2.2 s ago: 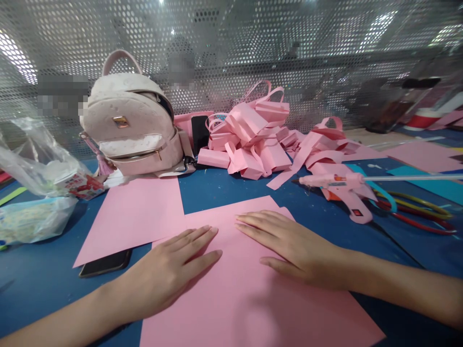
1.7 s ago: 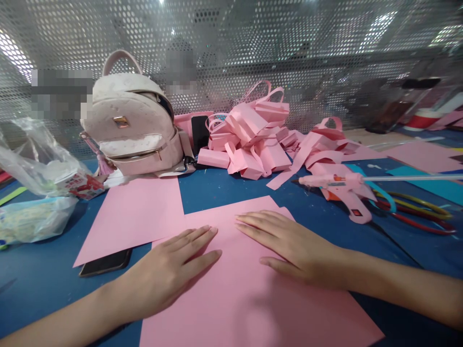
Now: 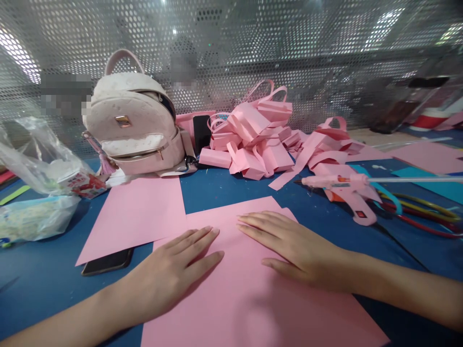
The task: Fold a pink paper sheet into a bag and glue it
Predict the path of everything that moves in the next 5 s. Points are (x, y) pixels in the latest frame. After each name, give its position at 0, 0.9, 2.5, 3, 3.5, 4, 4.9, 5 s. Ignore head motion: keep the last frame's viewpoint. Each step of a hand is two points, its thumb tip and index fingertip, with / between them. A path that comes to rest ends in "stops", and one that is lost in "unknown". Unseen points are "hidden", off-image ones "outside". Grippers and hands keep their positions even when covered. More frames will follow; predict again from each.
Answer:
left hand: (200, 266)/(223, 253) (199, 267)/(223, 254) (217, 282)/(247, 284) (220, 291)/(245, 281) (219, 294)/(244, 276) (213, 289)/(243, 280) (216, 297)/(244, 283) (216, 297)/(244, 283)
right hand: (261, 266)/(237, 228) (260, 264)/(237, 228) (266, 246)/(237, 242) (238, 256)/(212, 232) (187, 247)/(170, 238) (176, 249)/(159, 240) unknown

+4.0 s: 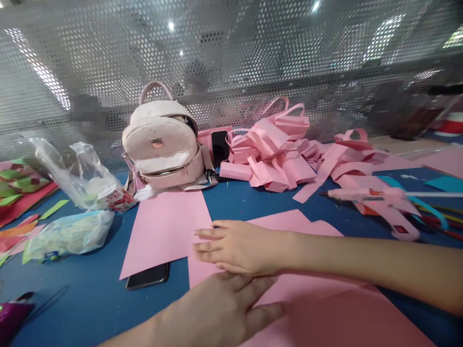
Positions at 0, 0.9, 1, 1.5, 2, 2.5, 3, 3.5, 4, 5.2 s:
folded pink paper sheet: (271, 273) (275, 264) (276, 264) (277, 267) (275, 270) (323, 273) (293, 260) (286, 250) (298, 261) (301, 304)
left hand: (259, 311)/(288, 302) (265, 320)/(291, 305) (265, 320)/(291, 305) (232, 274)/(247, 255) (229, 265)/(222, 256) (254, 264)/(247, 259) (259, 244)/(237, 256) (254, 217)/(239, 226) (253, 228)/(232, 243) (242, 252)/(238, 262)

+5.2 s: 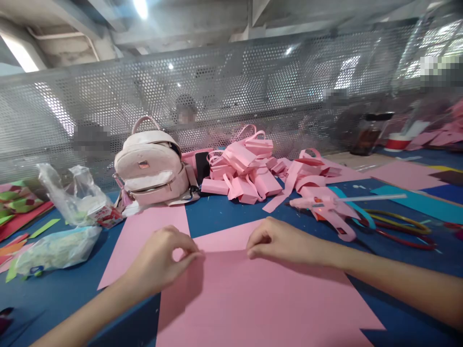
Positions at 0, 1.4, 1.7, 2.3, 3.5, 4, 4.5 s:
folded pink paper sheet: (242, 289) (247, 300) (244, 290) (240, 282) (239, 275) (233, 274) (233, 278)
left hand: (199, 249)/(198, 259) outside outside/(204, 269) (194, 305)/(201, 268) (188, 243)/(187, 247) (182, 315)/(192, 311) outside/(225, 319)
right hand: (252, 254)/(261, 263) (306, 264)/(307, 272) (291, 288)/(267, 243) (287, 289)/(271, 252) (268, 257)/(271, 248) (294, 268)/(277, 270) (288, 285)/(296, 299)

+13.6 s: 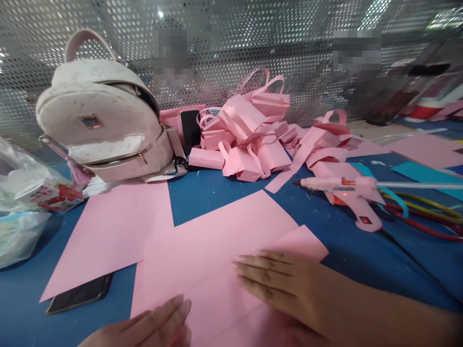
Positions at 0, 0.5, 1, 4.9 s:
folded pink paper sheet: (228, 270) (225, 275) (227, 272) (210, 322)

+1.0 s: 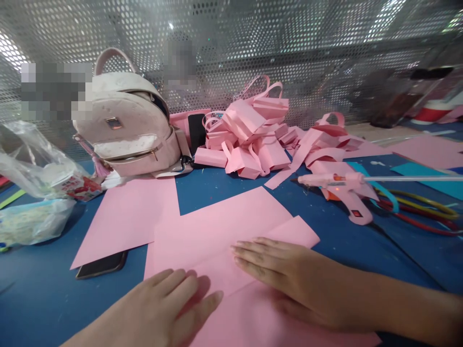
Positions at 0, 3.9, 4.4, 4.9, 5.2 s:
folded pink paper sheet: (226, 251) (209, 273) (174, 290) (205, 246) (222, 238)
left hand: (208, 341)/(222, 291) (164, 223)/(181, 247) (227, 243)/(213, 255) (211, 221)/(228, 205) (208, 276)/(222, 239)

